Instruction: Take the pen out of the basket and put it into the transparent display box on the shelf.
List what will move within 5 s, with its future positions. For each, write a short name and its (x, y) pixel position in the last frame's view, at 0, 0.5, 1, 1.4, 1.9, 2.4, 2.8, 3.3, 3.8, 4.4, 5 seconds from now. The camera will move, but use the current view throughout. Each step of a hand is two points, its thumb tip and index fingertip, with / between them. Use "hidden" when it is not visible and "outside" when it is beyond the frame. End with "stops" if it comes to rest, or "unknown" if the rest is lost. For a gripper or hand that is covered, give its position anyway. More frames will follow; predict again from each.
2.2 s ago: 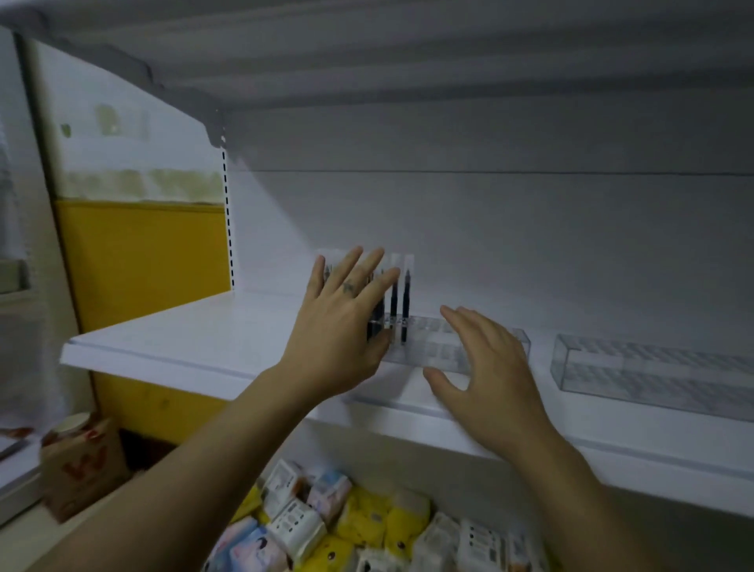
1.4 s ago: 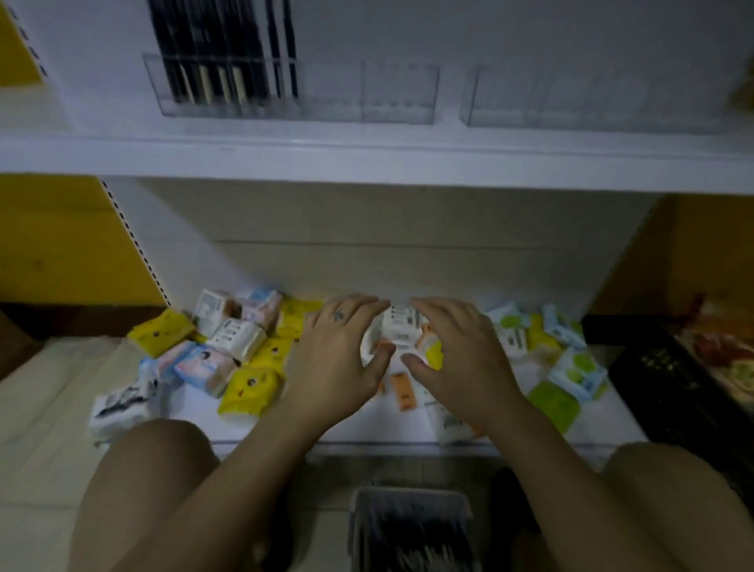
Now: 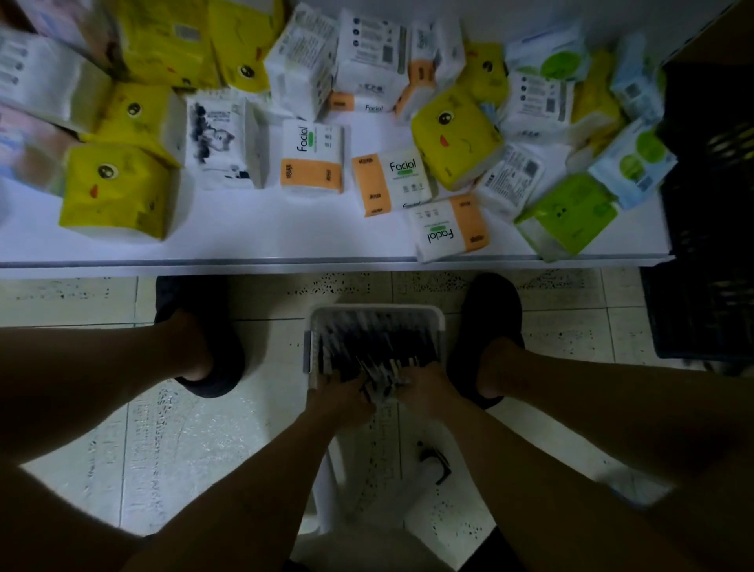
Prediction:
black pen with clear cap and cream label: hidden hidden hidden hidden hidden (360, 291) (261, 110) hidden hidden hidden hidden
black pen with clear cap: hidden hidden hidden hidden hidden (429, 308) outside hidden hidden hidden hidden
left hand: (374, 399)/(368, 361) (368, 391)/(362, 382) (351, 407)/(348, 374) (342, 375)/(342, 378) (359, 385)/(373, 378) (377, 326)/(369, 343) unknown
right hand: (396, 393)/(398, 387) (409, 385)/(410, 388) (403, 384)/(413, 389) (414, 380)/(415, 384) (416, 380)/(412, 379) (396, 384)/(404, 389) (406, 170)/(416, 161) unknown

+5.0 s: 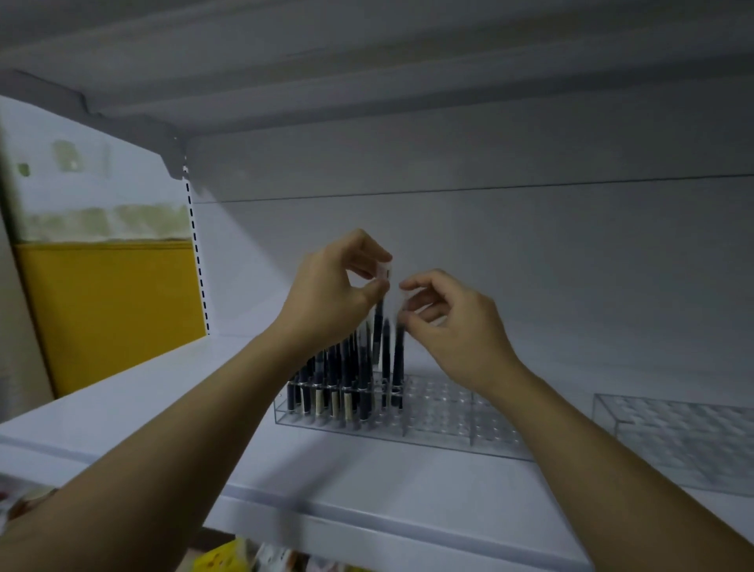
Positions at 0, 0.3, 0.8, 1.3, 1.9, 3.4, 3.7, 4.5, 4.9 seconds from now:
black pen with clear cap and cream label: (378, 318) (380, 321) (385, 319) (374, 323) (384, 350) (384, 373) stops
black pen with clear cap: (399, 348) (401, 348) (404, 347) (404, 349) (403, 349) (398, 367) stops
left hand: (393, 279)/(390, 262) (388, 269)/(384, 265) (388, 266)/(384, 261) (380, 265)/(376, 261) (385, 297)/(384, 287) outside outside outside outside
right hand: (400, 310)/(399, 290) (402, 316)/(402, 288) (405, 316)/(406, 287) (410, 318)/(411, 288) (404, 316)/(407, 287) outside outside outside outside

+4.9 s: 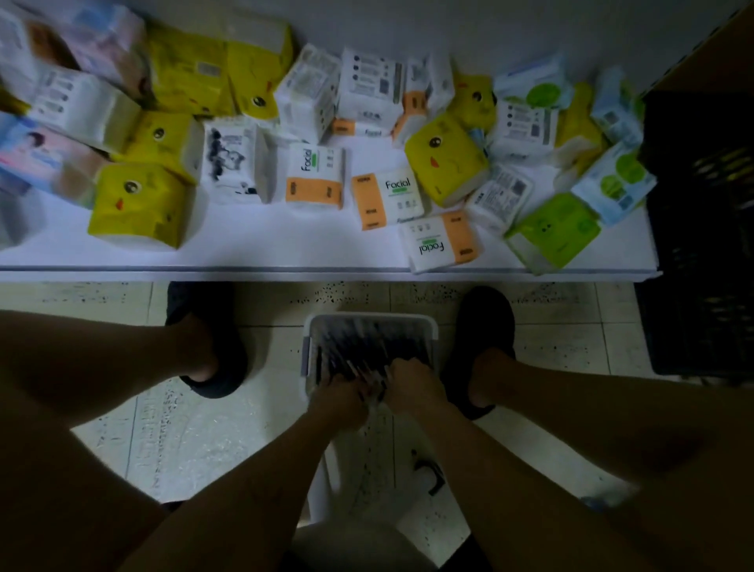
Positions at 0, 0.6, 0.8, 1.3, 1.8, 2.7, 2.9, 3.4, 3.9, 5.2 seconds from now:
black pen with clear cap and cream label: hidden hidden hidden hidden hidden (409, 175) outside hidden hidden hidden
left hand: (368, 398)/(370, 381) (371, 405)/(371, 370) (365, 411)/(366, 375) (354, 405)/(363, 368) (335, 379)/(329, 374) (287, 185)/outside unknown
right hand: (389, 386)/(392, 379) (384, 402)/(384, 368) (383, 401)/(385, 367) (396, 376)/(400, 389) (391, 388)/(390, 399) (356, 245)/(352, 262) outside unknown

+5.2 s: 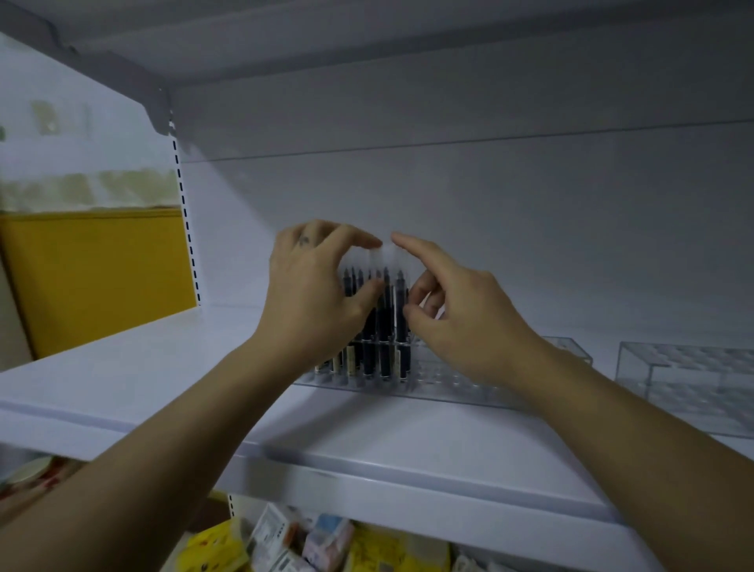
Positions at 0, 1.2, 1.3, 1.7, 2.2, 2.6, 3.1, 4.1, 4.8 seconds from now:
black pen with clear cap and cream label: (401, 318) (406, 333) stops
left hand: (380, 274)/(376, 239) outside outside outside outside outside outside outside outside
right hand: (403, 304)/(390, 227) outside outside outside outside outside outside outside outside

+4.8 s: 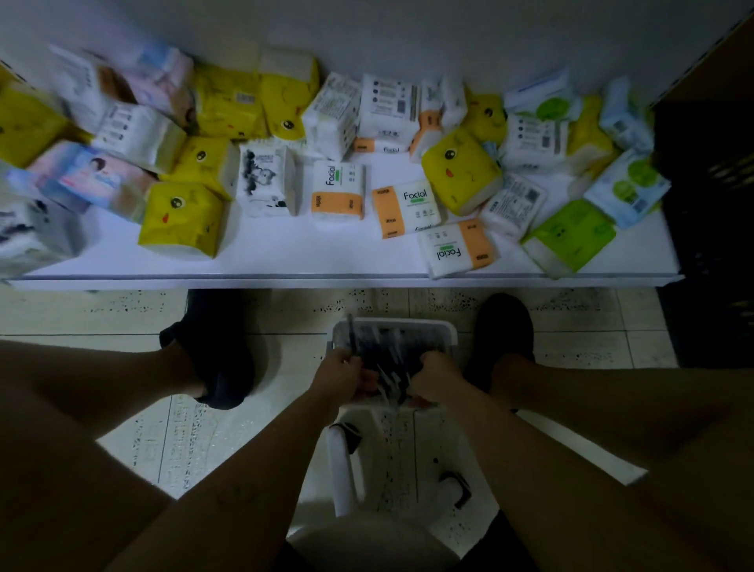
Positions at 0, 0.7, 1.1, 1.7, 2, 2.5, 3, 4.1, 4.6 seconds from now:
black pen with clear cap and cream label: (353, 344) (362, 258) (250, 8) hidden hidden hidden hidden hidden hidden
black pen with clear cap and cream label: hidden (436, 266) outside hidden hidden hidden hidden hidden hidden
left hand: (359, 362)/(365, 357) (392, 323)/(319, 192) unknown
right hand: (413, 388)/(416, 377) (400, 324)/(421, 273) unknown

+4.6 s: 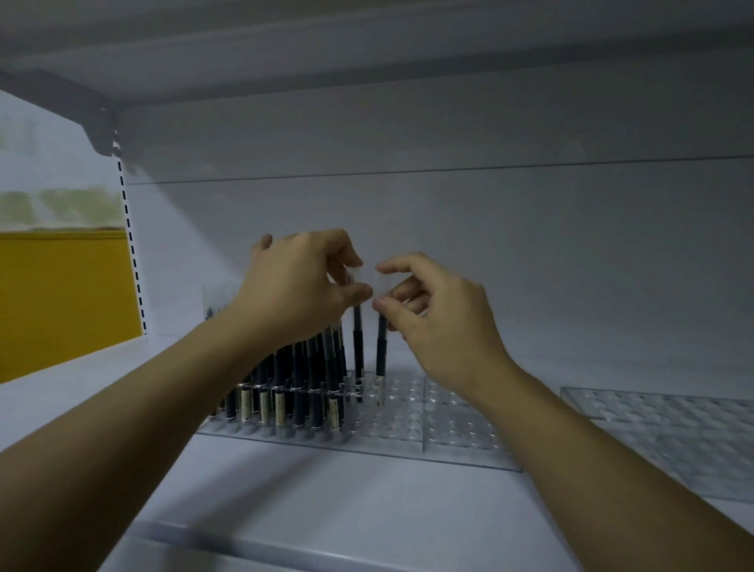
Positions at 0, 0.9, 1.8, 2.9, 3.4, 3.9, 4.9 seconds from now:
left hand: (380, 278)/(360, 261) (369, 318)/(371, 253) outside outside outside outside outside
right hand: (376, 295)/(375, 266) (371, 335)/(389, 261) outside outside outside outside outside

